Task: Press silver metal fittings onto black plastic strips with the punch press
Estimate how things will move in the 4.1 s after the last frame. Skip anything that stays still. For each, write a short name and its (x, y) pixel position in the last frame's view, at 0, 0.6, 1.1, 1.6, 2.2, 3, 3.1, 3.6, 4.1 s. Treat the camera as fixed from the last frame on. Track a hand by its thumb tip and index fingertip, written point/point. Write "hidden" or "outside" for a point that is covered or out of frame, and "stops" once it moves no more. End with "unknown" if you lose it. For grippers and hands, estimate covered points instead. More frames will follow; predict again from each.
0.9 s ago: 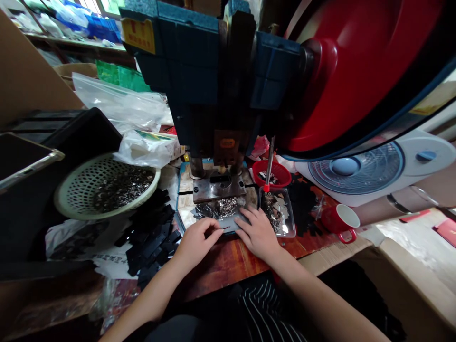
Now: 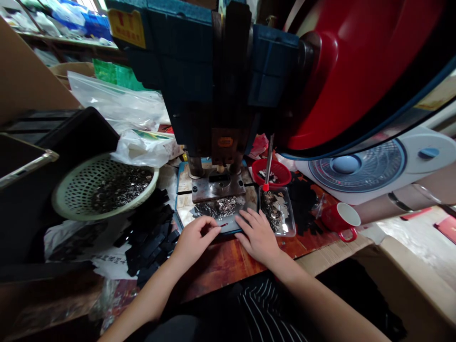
black plastic strip: (219, 178) (219, 178) (219, 178) (219, 178) (214, 175) (213, 175) (213, 175) (164, 208) hidden
left hand: (218, 227)/(217, 228) (226, 241)/(226, 242) (223, 240)/(225, 240) (205, 201)/(205, 197) (209, 176)/(210, 176) (212, 176)/(214, 174) (210, 174)/(211, 173) (177, 201)/(177, 198) (159, 256)/(160, 238)
right hand: (237, 234)/(234, 218) (238, 235)/(234, 222) (240, 233)/(236, 230) (226, 180)/(224, 182) (220, 182)/(217, 178) (218, 184)/(216, 178) (223, 182)/(220, 178) (267, 184)/(253, 190) (224, 177)/(227, 175)

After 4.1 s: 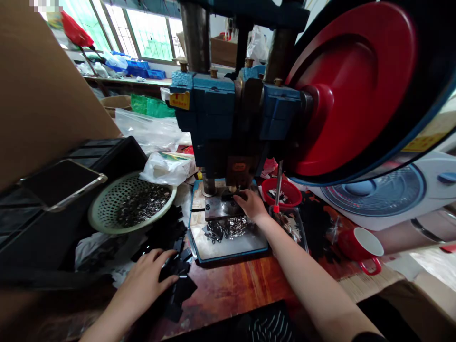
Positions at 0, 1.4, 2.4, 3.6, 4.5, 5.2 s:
black plastic strip: hidden (193, 237) (217, 225) (228, 195) stops
left hand: (173, 273)/(174, 254) (191, 233)/(191, 225) (218, 230)/(213, 216) (226, 196)/(230, 191) (219, 236)/(219, 231) (215, 223)/(217, 216)
right hand: (236, 196)/(239, 194) (233, 201)/(230, 198) (225, 233)/(222, 229) (236, 195)/(234, 191) (259, 230)/(254, 230) (247, 236)/(244, 236)

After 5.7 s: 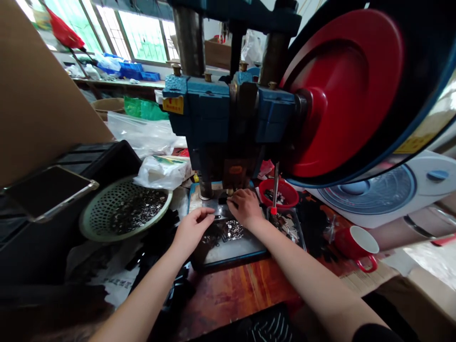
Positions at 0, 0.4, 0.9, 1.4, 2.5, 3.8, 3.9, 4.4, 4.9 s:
black plastic strip: hidden hidden hidden hidden hidden (175, 254) (179, 249) (202, 236) (220, 237)
left hand: (214, 216)/(214, 213) (218, 201)/(218, 199) (223, 197)/(224, 196) (221, 196)/(223, 194) (177, 301)/(178, 270) (168, 247)/(166, 244) (174, 245)/(172, 237) (200, 233)/(196, 222) (214, 234)/(210, 221)
right hand: (228, 201)/(227, 201) (230, 203)/(227, 199) (232, 206)/(228, 200) (234, 206)/(231, 199) (234, 198)/(236, 196) (238, 210)/(236, 210) (234, 203)/(232, 204) (237, 204)/(228, 200) (222, 233)/(213, 229)

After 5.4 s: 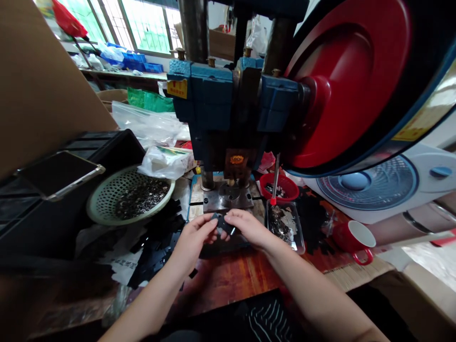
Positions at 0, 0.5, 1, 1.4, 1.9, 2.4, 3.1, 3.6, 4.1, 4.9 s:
black plastic strip: (224, 224) (224, 220) (226, 203) (226, 188) stops
left hand: (218, 221)/(218, 218) (220, 224)/(219, 215) (225, 207)/(226, 201) (225, 189)/(227, 186) (224, 190)/(229, 184) (224, 190)/(228, 183) (206, 219)/(209, 219) (214, 225)/(213, 221) (213, 222)/(213, 215) (208, 213)/(208, 211)
right hand: (225, 216)/(227, 225) (231, 218)/(227, 212) (233, 205)/(231, 201) (232, 189)/(231, 185) (232, 189)/(230, 184) (231, 190)/(228, 184) (250, 223)/(246, 223) (253, 242)/(248, 239) (248, 231)/(245, 233) (235, 191)/(232, 193)

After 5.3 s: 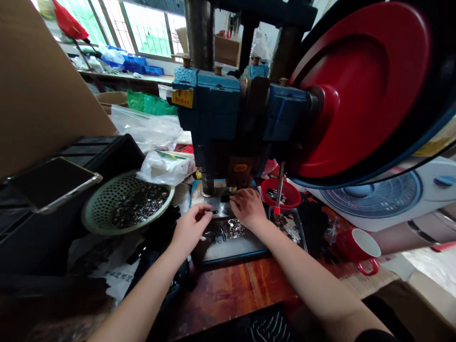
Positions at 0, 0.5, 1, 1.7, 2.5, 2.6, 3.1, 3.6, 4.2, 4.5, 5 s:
black plastic strip: (228, 198) (227, 197) (226, 197) (223, 198) (142, 264) (144, 266) hidden hidden hidden hidden hidden
black plastic strip: hidden hidden hidden hidden hidden hidden hidden (181, 257) (200, 240) (213, 225) (221, 219)
left hand: (211, 213)/(211, 209) (226, 196)/(228, 194) (225, 196)/(227, 195) (218, 199)/(217, 194) (154, 260)/(155, 255) (157, 263)/(157, 256) (178, 259)/(176, 250) (185, 263)/(182, 252) (195, 235)/(193, 232) (207, 222)/(207, 214) (214, 221)/(215, 209)
right hand: (232, 202)/(229, 200) (238, 203)/(233, 198) (235, 204)/(231, 198) (273, 203)/(259, 205) (277, 209)/(266, 209) (281, 210)/(266, 210) (238, 195)/(240, 194) (251, 225)/(248, 225) (236, 203)/(234, 203) (235, 205)/(230, 199) (233, 219)/(228, 212)

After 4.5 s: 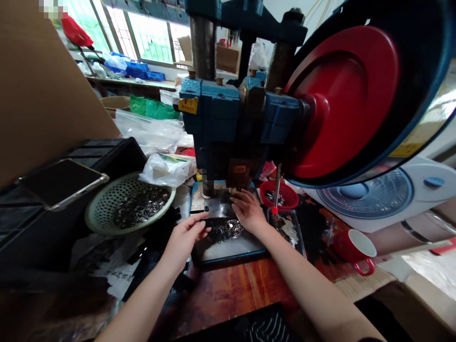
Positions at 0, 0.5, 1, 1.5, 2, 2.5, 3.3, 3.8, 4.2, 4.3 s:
black plastic strip: (213, 224) (221, 219) (227, 227) (232, 228) (231, 206) (229, 195) (231, 200) stops
left hand: (207, 221)/(208, 214) (215, 221)/(215, 210) (224, 224)/(227, 222) (231, 230)/(230, 230) (229, 209)/(229, 204) (226, 198)/(229, 193) (228, 230)/(227, 223) (225, 227)/(225, 226) (221, 233)/(221, 230) (220, 232)/(220, 229)
right hand: (235, 206)/(230, 200) (232, 219)/(227, 212) (232, 223)/(234, 221) (238, 222)/(231, 231) (238, 208)/(236, 204) (235, 197)/(233, 193) (242, 255)/(239, 249) (241, 247)/(239, 247) (241, 256)/(237, 256) (241, 248)/(238, 249)

